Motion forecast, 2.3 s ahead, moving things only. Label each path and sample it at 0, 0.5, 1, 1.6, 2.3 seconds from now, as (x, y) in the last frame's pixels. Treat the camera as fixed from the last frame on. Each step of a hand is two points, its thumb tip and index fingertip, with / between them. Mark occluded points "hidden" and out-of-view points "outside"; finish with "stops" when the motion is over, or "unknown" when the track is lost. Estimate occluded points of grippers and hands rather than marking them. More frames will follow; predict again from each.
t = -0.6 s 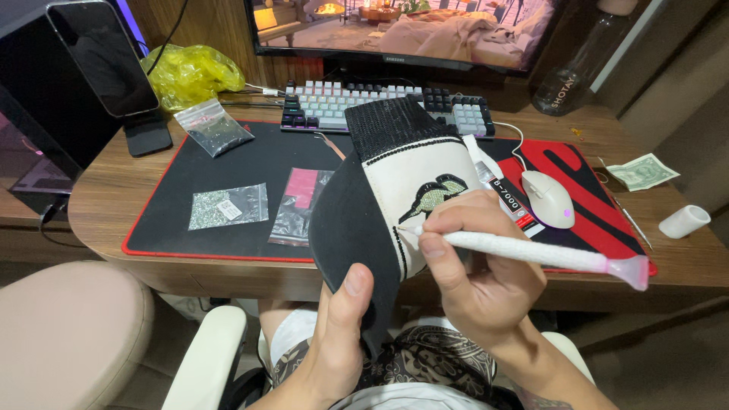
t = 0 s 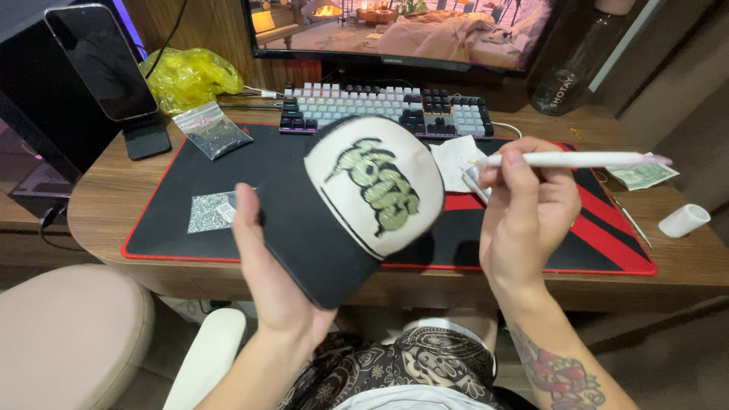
black and white trucker cap: (342, 207) (254, 162) (266, 168) (275, 172) (278, 173)
white rhinestone picker pen with pink end: (573, 159) (451, 162) (415, 155) stops
left hand: (239, 194)/(299, 161) (115, 186)/(199, 126) (134, 178)/(205, 125) (155, 172)/(217, 128) (159, 171)/(227, 129)
right hand: (512, 153)/(512, 156) (415, 179)/(414, 180) (391, 175)/(391, 177) stops

